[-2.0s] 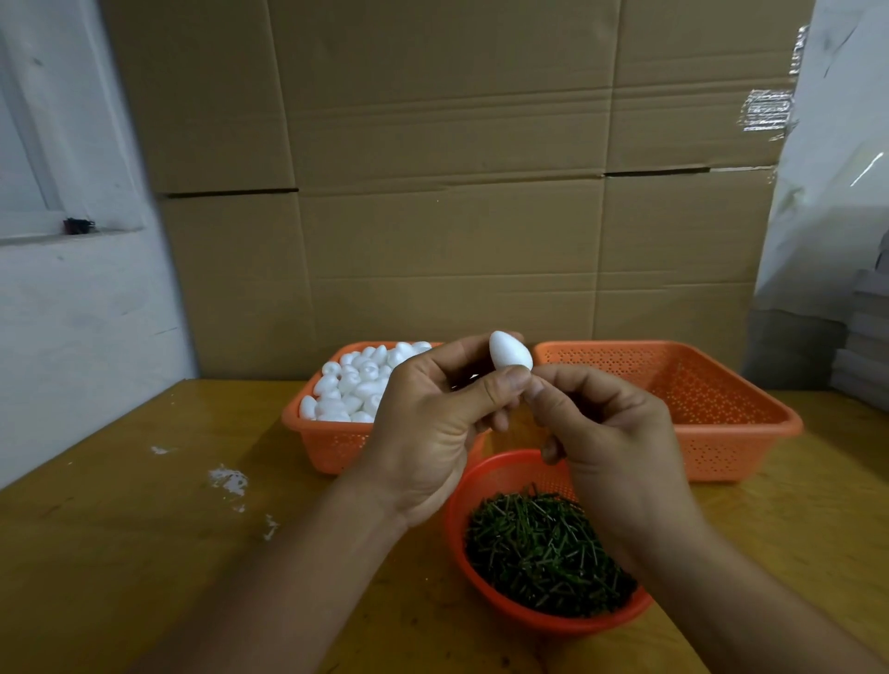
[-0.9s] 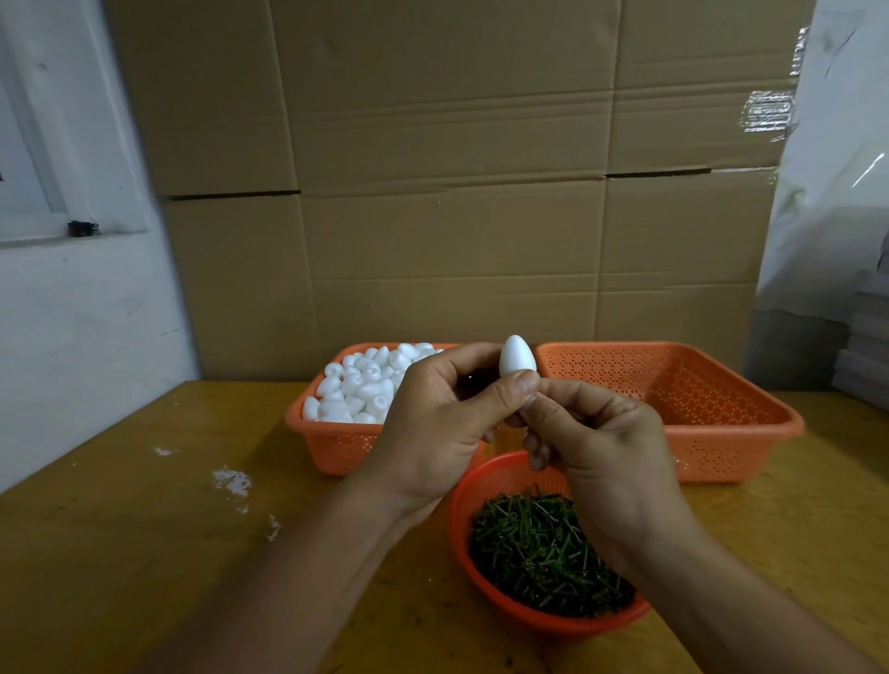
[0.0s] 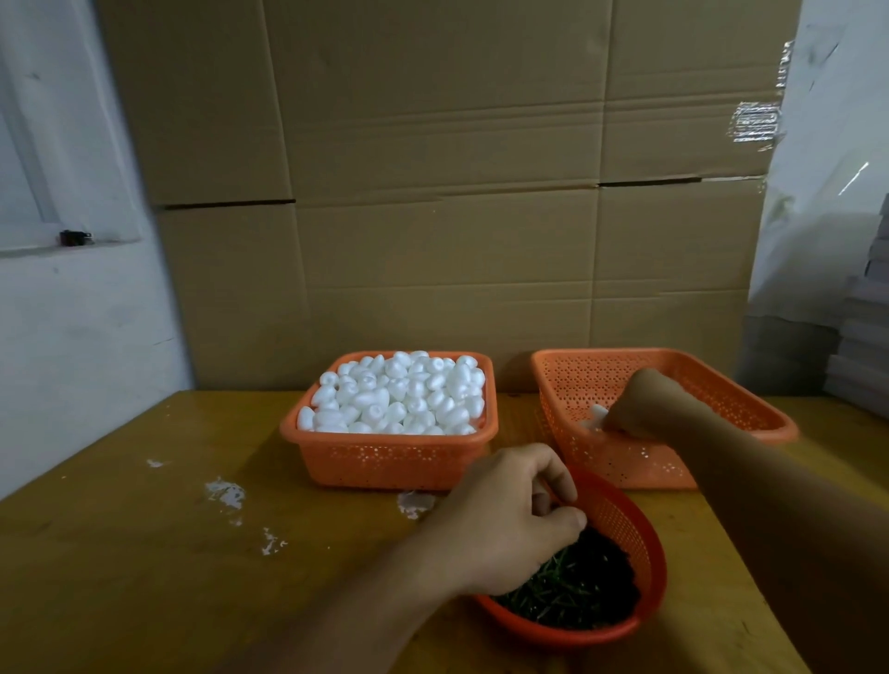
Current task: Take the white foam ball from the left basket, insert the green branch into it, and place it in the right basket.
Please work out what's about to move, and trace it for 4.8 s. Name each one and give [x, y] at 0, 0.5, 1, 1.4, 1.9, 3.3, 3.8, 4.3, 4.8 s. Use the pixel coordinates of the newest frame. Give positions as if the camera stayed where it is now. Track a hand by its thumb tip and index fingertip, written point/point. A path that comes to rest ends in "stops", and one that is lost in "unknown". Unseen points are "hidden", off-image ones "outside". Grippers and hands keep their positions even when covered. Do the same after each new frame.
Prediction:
white foam ball: [599, 413] hidden hidden hidden [611, 428] stops
white foam ball: hidden hidden hidden hidden hidden [495, 424] [495, 400] stops
left hand: [585, 510]/[575, 500] [589, 511]/[565, 517] [539, 458]/[525, 472] [409, 409]/[433, 405] [354, 408]/[389, 391] [505, 452]/[522, 412] [499, 393]/[516, 401] [489, 382]/[519, 392] [490, 374]/[521, 386]
right hand: [596, 423]/[628, 420] [615, 418]/[624, 422] [595, 408]/[579, 391] [577, 446]/[563, 421] [557, 466]/[542, 441] [511, 570]/[540, 552] [523, 565]/[548, 563] [519, 536]/[550, 558] [515, 508]/[508, 483]

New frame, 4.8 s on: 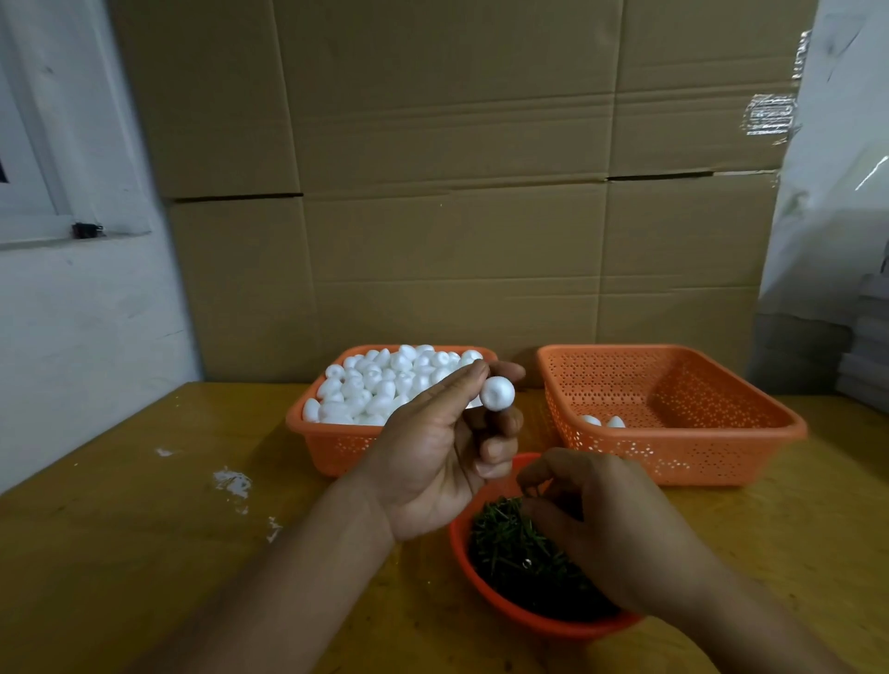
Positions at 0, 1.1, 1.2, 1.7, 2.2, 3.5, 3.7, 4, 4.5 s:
white foam ball: [497, 393] [518, 418] [523, 420] [534, 417] [536, 402] [604, 403] [604, 412] hidden hidden
left hand: [493, 367]/[525, 378] [527, 395]/[512, 425] [533, 400]/[517, 424] [538, 397]/[538, 415] [543, 405]/[545, 406] [577, 475]/[527, 522] [585, 489]/[534, 534] [590, 512]/[560, 527] [534, 426]/[498, 474]
right hand: [517, 500]/[511, 476] [548, 434]/[547, 418] [542, 437]/[545, 425] [544, 435]/[545, 429] [542, 432]/[540, 423] [592, 398]/[636, 404] [589, 419]/[635, 411] [620, 416]/[632, 420] [592, 395]/[589, 408]

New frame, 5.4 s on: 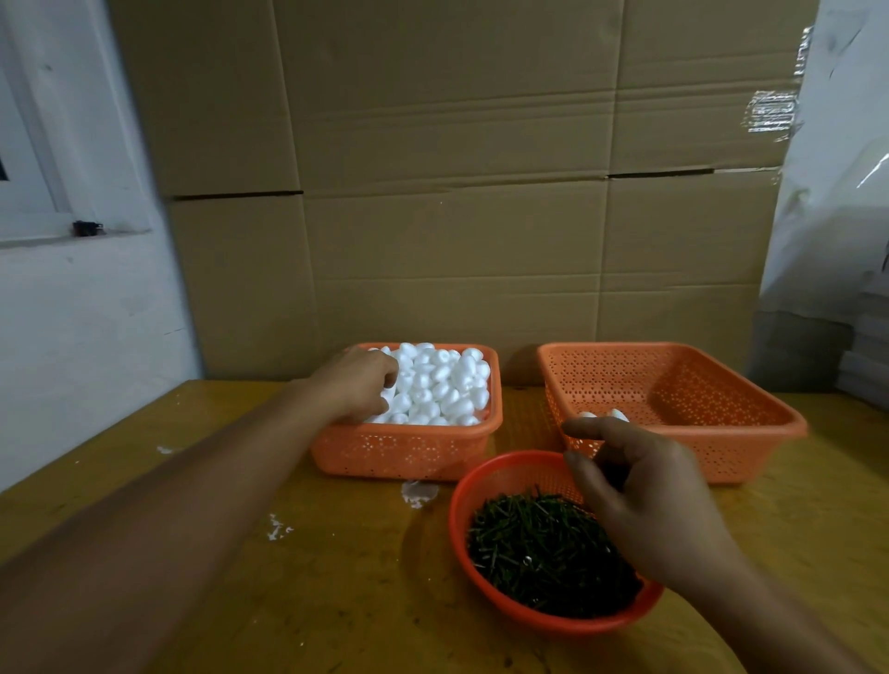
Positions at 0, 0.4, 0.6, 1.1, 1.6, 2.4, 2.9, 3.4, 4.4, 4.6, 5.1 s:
white foam ball: hidden [401, 377] [421, 361] [505, 389] [536, 407] [503, 391] [499, 388] [502, 396] [504, 401] stops
short green stem: hidden hidden hidden hidden hidden hidden hidden hidden [567, 424] [567, 422] [544, 418]
left hand: [381, 399]/[389, 384] [392, 385]/[406, 372] [419, 364]/[429, 351] [508, 393]/[525, 368] [545, 428]/[561, 398] [507, 378]/[525, 395] [500, 374]/[519, 391] [505, 380]/[522, 398] [506, 382]/[523, 404] [506, 380]/[523, 403] [513, 378]/[526, 407]
right hand: [567, 456]/[555, 422] [562, 459]/[550, 423] [560, 460]/[547, 422] [538, 500]/[532, 494] [527, 552]/[549, 549] [544, 547]/[566, 569] [548, 485]/[590, 526] [552, 464]/[601, 508] [572, 437]/[545, 402] [572, 433]/[547, 411] [558, 442]/[546, 424]

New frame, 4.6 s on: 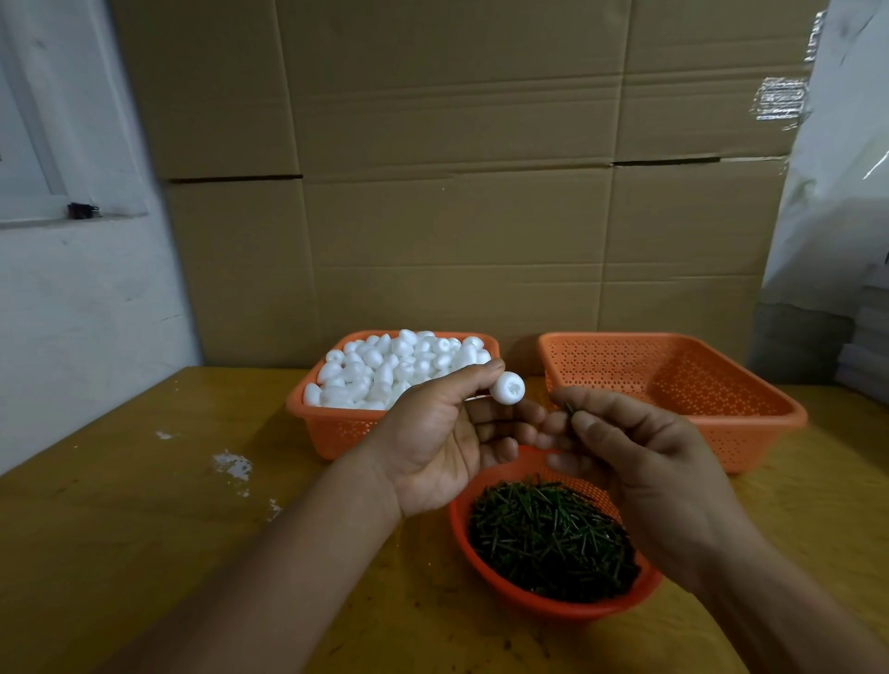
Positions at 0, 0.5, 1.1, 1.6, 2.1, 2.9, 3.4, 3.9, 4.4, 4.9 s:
white foam ball: [507, 388] [511, 389] [531, 405] [540, 408] [536, 387] [536, 385] [539, 380] [570, 355] [608, 383] [609, 400]
short green stem: [569, 410] [548, 404] [542, 417] hidden hidden hidden hidden hidden hidden hidden
left hand: [510, 367]/[526, 390] [517, 364]/[529, 394] [538, 379]/[543, 411] [550, 394]/[542, 401] [568, 400]/[569, 410] [561, 402]/[553, 423] [562, 396]/[547, 424] [575, 397]/[558, 372] [612, 506]/[585, 499] [614, 514]/[595, 493]
right hand: [575, 421]/[550, 398] [562, 428]/[549, 411] [543, 434]/[550, 440] [545, 433]/[546, 436] [554, 426]/[549, 430] [547, 431]/[537, 433] [549, 424]/[536, 434] [573, 391]/[561, 399] [604, 386]/[635, 407] [607, 399]/[628, 396]

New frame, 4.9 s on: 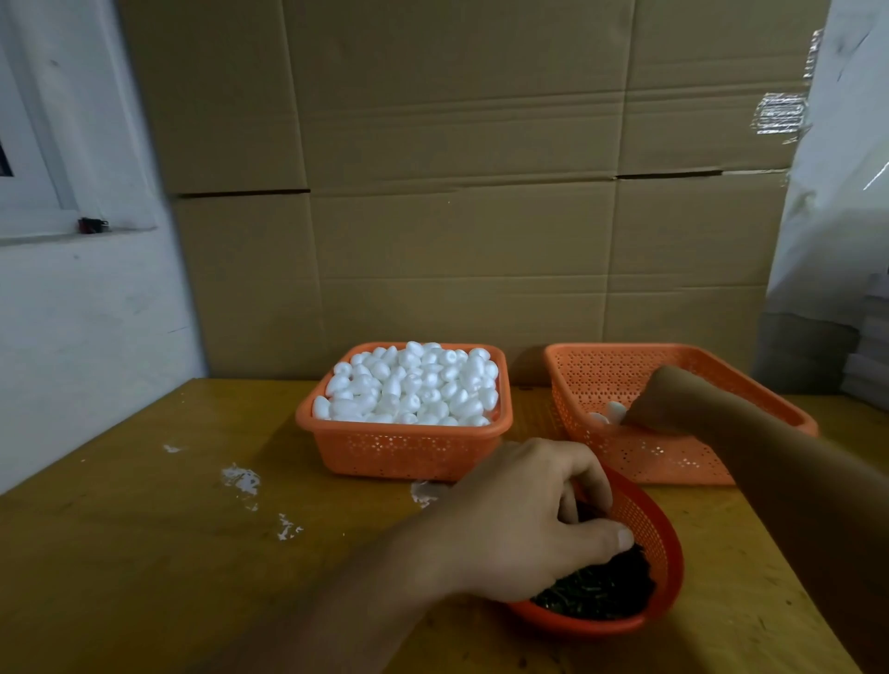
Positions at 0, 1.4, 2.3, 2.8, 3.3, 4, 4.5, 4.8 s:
white foam ball: hidden hidden hidden hidden [495, 408] [531, 444] [536, 420] [534, 416]
left hand: [632, 530]/[611, 508] [402, 386]/[423, 377] [391, 394]/[398, 391] [433, 367]/[435, 358] [494, 400]/[511, 400] [538, 421]/[536, 416] [547, 424]/[566, 418] [534, 410]/[540, 430]
right hand: [615, 411]/[636, 407] [574, 473]/[563, 452] [575, 478]/[561, 463] [568, 482]/[559, 463] [550, 516]/[549, 517] [532, 548]/[550, 547] [541, 514]/[562, 517] [560, 468]/[572, 488]

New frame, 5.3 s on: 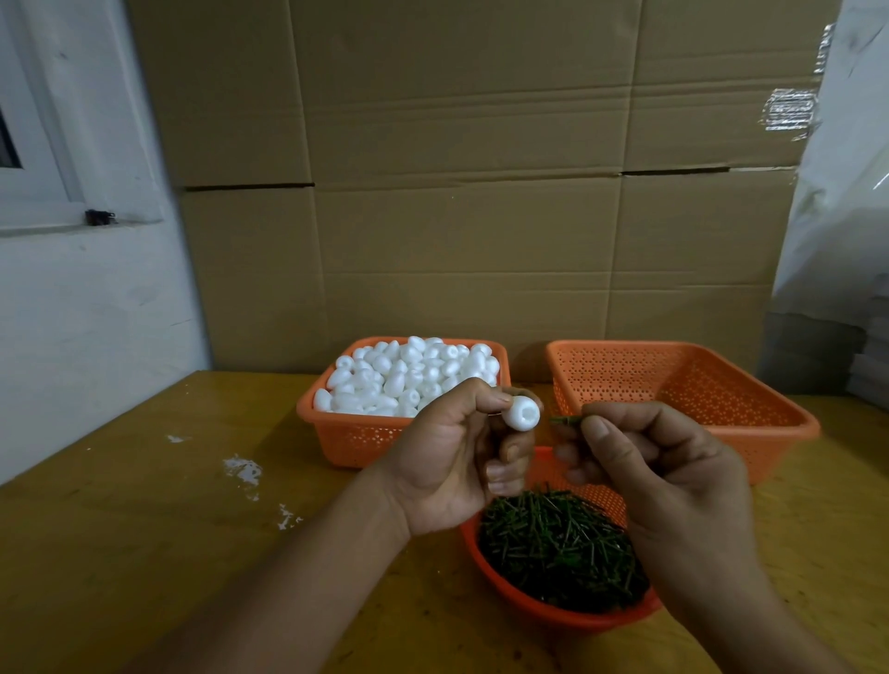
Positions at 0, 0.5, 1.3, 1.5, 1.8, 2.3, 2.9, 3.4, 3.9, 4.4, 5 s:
white foam ball: [521, 413] [533, 418] [545, 415] [551, 411] [559, 402] [562, 399] [560, 400] [561, 395] [591, 370] [606, 371] hidden
left hand: [518, 404]/[530, 425] [534, 408]/[544, 430] [545, 404]/[550, 432] [553, 403]/[552, 427] [568, 410]/[572, 413] [565, 403]/[578, 422] [566, 400]/[576, 424] [572, 403]/[573, 424] [553, 400]/[549, 404] [566, 415]/[532, 490] [577, 436]/[538, 494]
right hand: [598, 434]/[583, 420] [582, 440]/[577, 426] [572, 441]/[569, 428] [575, 433]/[569, 423] [574, 442]/[567, 436] [574, 441]/[564, 428] [569, 446]/[560, 443] [571, 446]/[560, 439] [592, 402]/[588, 412] [613, 383]/[617, 409] [604, 400]/[640, 409]

